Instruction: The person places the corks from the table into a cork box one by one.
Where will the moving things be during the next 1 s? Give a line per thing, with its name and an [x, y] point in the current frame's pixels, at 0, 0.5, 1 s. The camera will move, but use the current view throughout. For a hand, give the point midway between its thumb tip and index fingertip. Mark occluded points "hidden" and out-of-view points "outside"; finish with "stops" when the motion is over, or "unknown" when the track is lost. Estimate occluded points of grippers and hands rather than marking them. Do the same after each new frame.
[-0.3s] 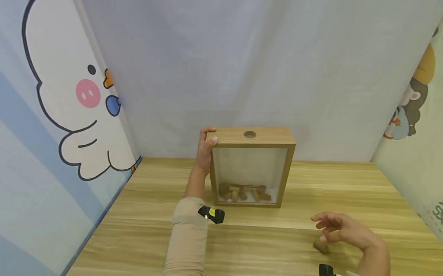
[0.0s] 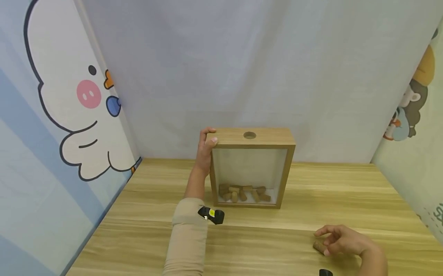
small brown cork: [319, 247] [316, 243] [293, 219]
right hand: [312, 237] [310, 237] [287, 214]

